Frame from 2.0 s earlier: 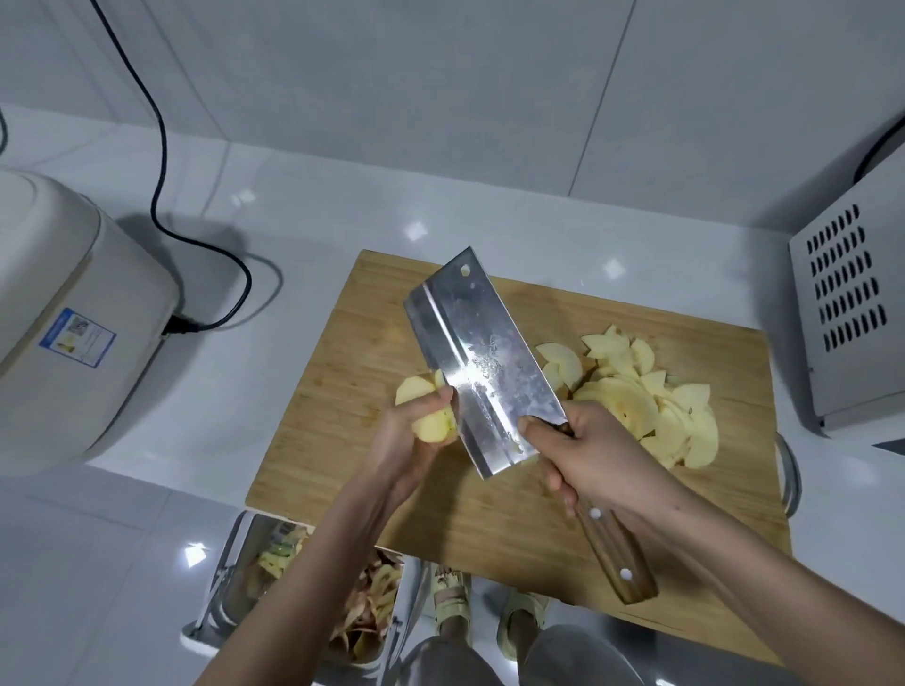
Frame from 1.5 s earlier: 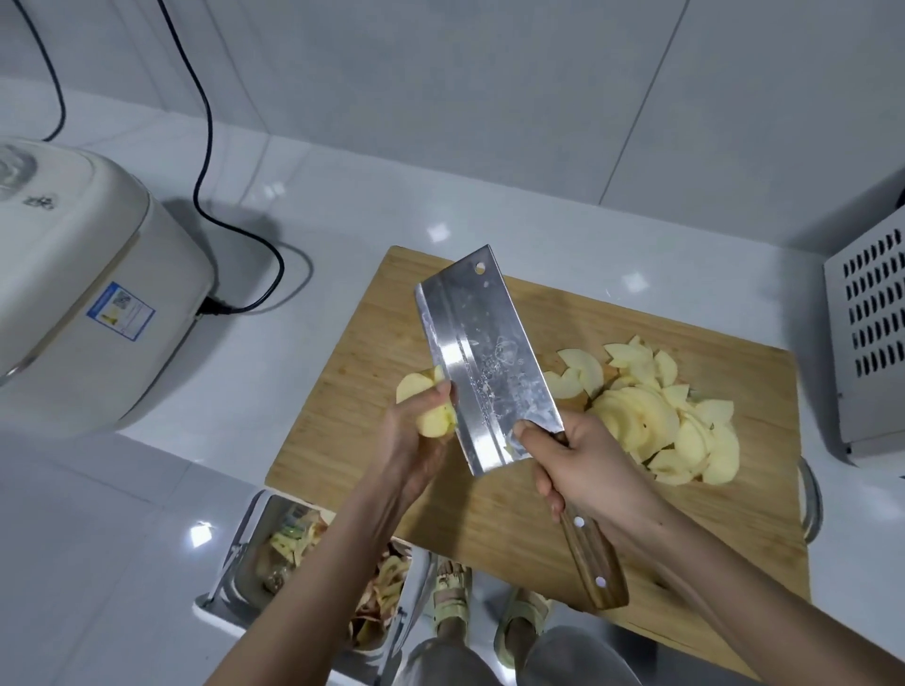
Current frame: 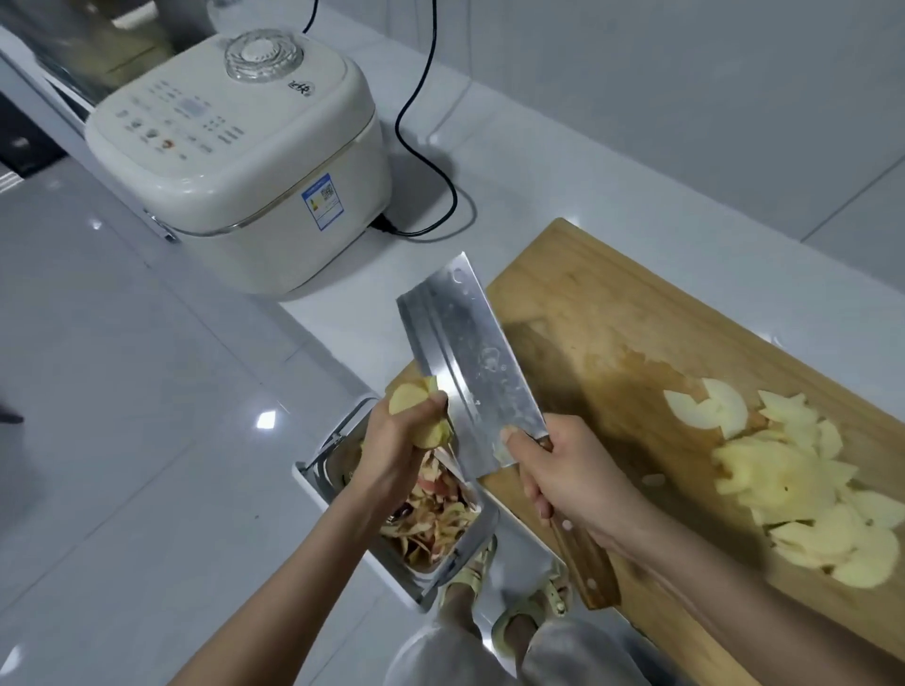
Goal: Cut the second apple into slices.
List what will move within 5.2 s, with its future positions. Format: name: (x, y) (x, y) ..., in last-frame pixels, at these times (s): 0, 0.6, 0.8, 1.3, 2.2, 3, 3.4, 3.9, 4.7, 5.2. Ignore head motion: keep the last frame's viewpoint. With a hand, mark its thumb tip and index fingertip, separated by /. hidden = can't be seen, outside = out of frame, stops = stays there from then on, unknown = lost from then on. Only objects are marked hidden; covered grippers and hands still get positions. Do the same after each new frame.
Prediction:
steel cleaver with wooden handle: (484, 385) (471, 404) (466, 416) (478, 444) (676, 400) (645, 383) (645, 387) (636, 380) stops
peeled apple piece: (420, 413) (406, 425) (396, 451) (370, 469) (596, 404) stops
left hand: (453, 400)/(447, 389) (438, 405)/(439, 395) (434, 436)/(424, 430) (385, 446)/(393, 448) (610, 426)/(606, 381) (582, 420)/(601, 393) (574, 426)/(603, 397) (592, 418)/(605, 397) stops
right hand: (501, 425)/(510, 459) (491, 436)/(498, 461) (490, 447)/(504, 487) (504, 466)/(521, 494) (690, 451)/(698, 487) (664, 432)/(655, 455) (669, 439)/(657, 454) (650, 428)/(645, 448) (649, 428)/(645, 450) (643, 428)/(634, 444)

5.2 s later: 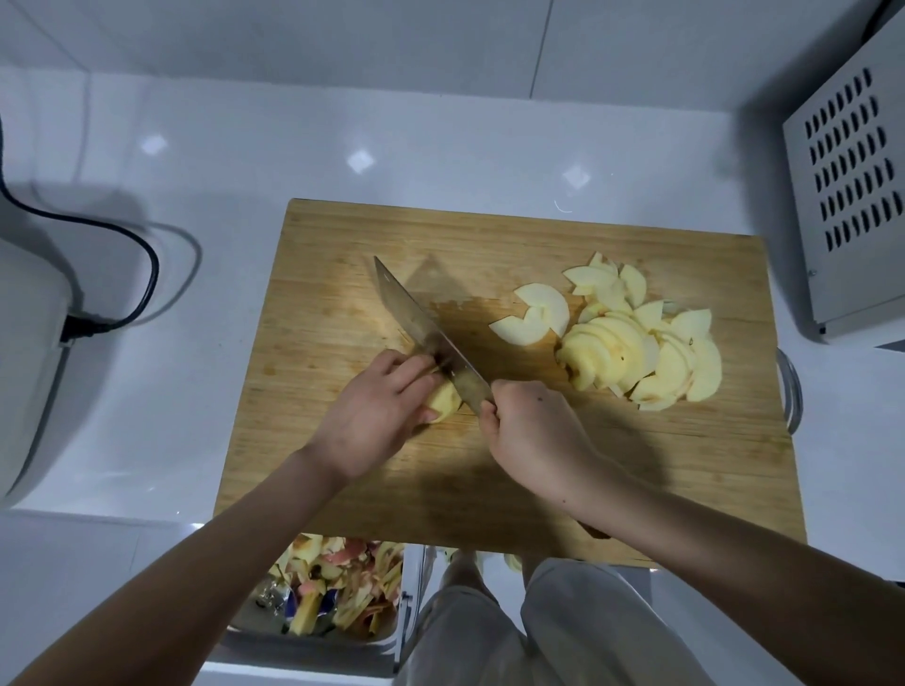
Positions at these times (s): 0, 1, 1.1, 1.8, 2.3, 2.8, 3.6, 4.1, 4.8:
steel cleaver with wooden handle: (444, 351) (438, 348) (448, 349) (438, 349) (453, 361) (436, 355) (455, 373) (438, 360) (443, 359)
right hand: (480, 394)/(482, 411) (471, 398)/(475, 414) (482, 395)/(485, 418) (473, 398)/(478, 421) (493, 405)/(501, 430) (471, 400)/(477, 421) (491, 415)/(498, 441) (478, 405)/(483, 428) (483, 405)/(493, 436)

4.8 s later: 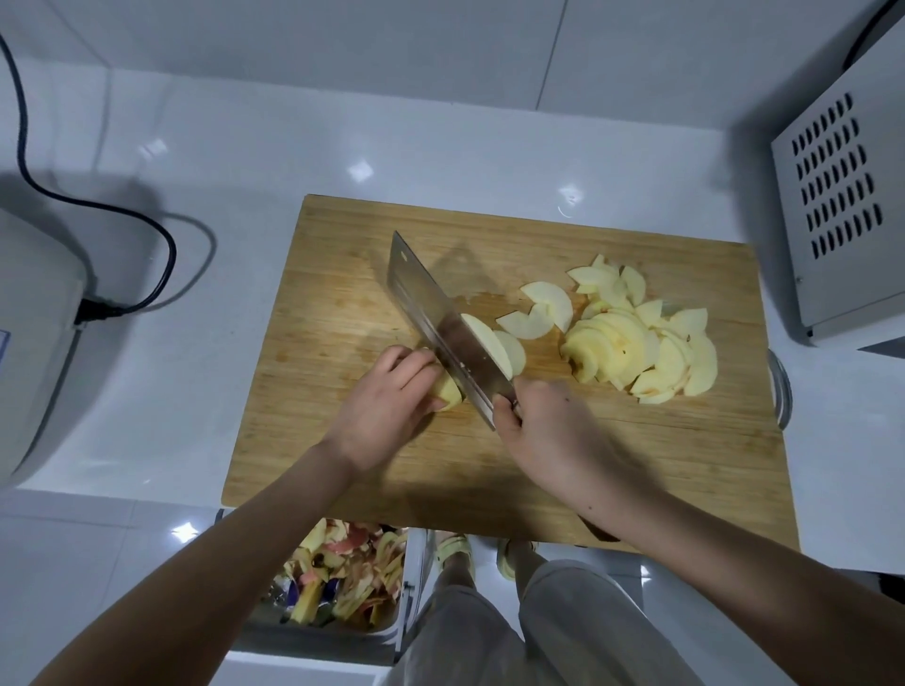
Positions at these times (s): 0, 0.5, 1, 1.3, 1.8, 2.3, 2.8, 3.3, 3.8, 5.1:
steel cleaver with wooden handle: (458, 344) (436, 341) (464, 336) (453, 345) (447, 343) (442, 339) (441, 343) (438, 341) (438, 341) (422, 336)
left hand: (435, 406)/(437, 369) (441, 398)/(438, 369) (432, 395)/(431, 370) (434, 399)/(434, 368) (434, 397)/(429, 372) (433, 396)/(435, 368) (431, 395)/(429, 371) (430, 397)/(426, 373) (429, 394)/(424, 372) (432, 394)/(418, 371)
right hand: (496, 388)/(505, 417) (466, 391)/(471, 414) (499, 385)/(512, 418) (491, 390)/(507, 422) (478, 387)/(482, 413) (482, 389)/(495, 422) (469, 388)/(475, 413) (475, 387)/(481, 415) (477, 386)/(489, 416) (450, 391)/(455, 414)

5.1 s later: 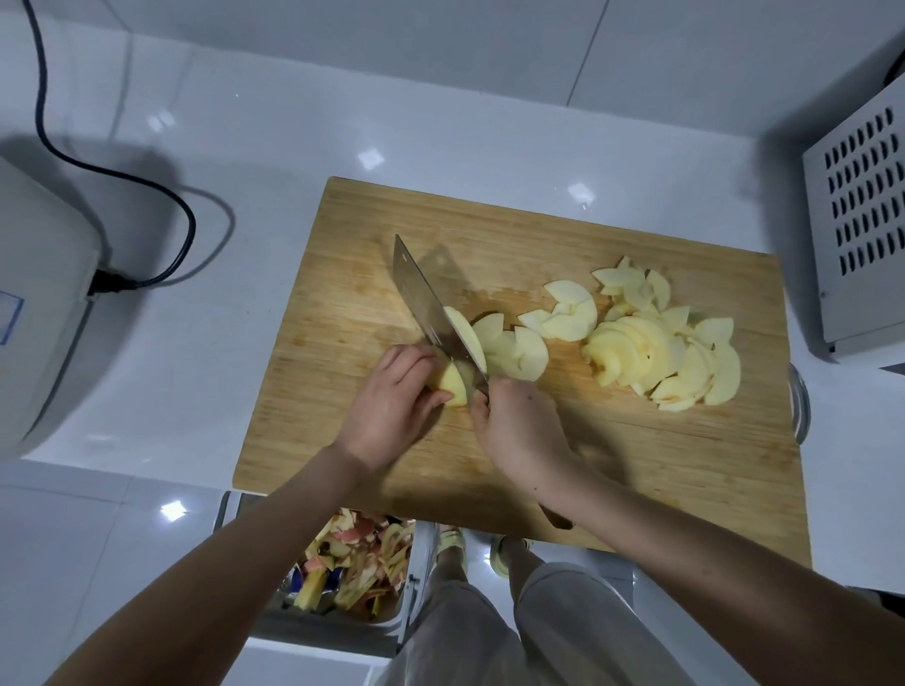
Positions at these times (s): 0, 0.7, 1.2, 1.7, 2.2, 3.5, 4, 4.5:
left hand: (451, 388)/(437, 365) (448, 388)/(434, 365) (447, 387)/(435, 365) (430, 376)/(422, 379) stops
right hand: (471, 387)/(475, 410) (491, 386)/(497, 412) (491, 374)/(501, 403) (470, 378)/(481, 406) (489, 371)/(498, 399) (480, 386)/(484, 411) (486, 384)/(497, 414) (467, 388)/(472, 410)

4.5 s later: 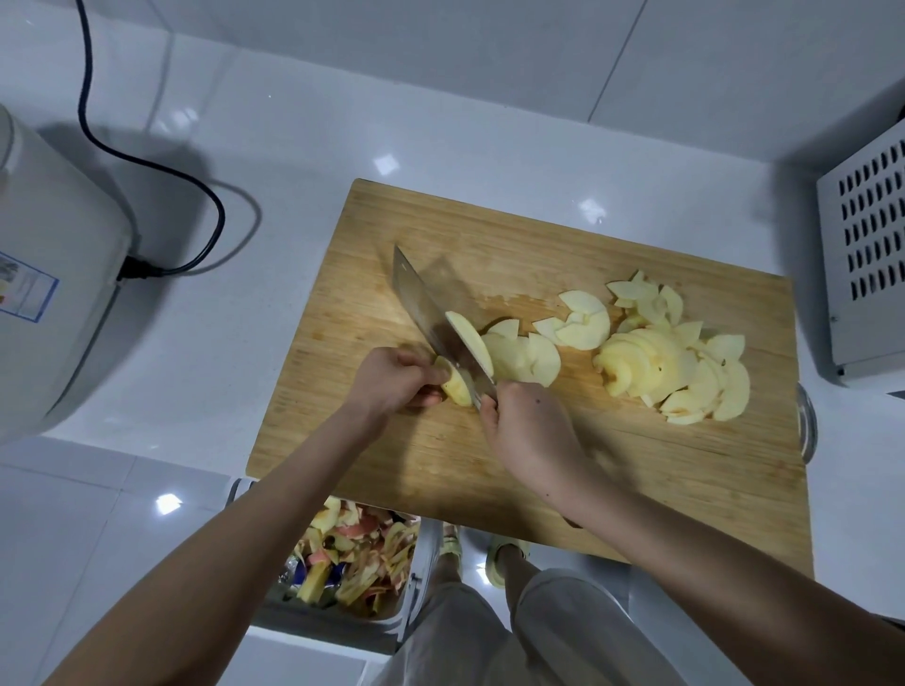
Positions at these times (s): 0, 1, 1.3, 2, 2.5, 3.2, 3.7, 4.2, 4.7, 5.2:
steel cleaver with wooden handle: (448, 338) (450, 341) (459, 339) (441, 340) (454, 348) (441, 349) (497, 340) (536, 354) (575, 346) (688, 372)
bunch of thin apple slices: (522, 356) (522, 356) (522, 356) (522, 356) (522, 356) (522, 356) (522, 356) (522, 356) (522, 356) (518, 385)
left hand: (445, 377)/(442, 380) (444, 379)/(441, 380) (446, 379)/(440, 382) (443, 382)/(439, 384) (440, 389)/(440, 386) (443, 386)/(436, 384) (427, 352)/(426, 362) (638, 354)/(623, 321) (655, 355)/(634, 305) (531, 308)/(518, 304)
right hand: (483, 389)/(486, 411) (484, 387)/(494, 413) (495, 393)/(510, 427) (476, 391)/(483, 416) (492, 395)/(510, 427) (475, 395)/(490, 426) (562, 412)/(572, 386) (598, 460)/(615, 407) (633, 458)/(650, 402) (745, 428)/(744, 395)

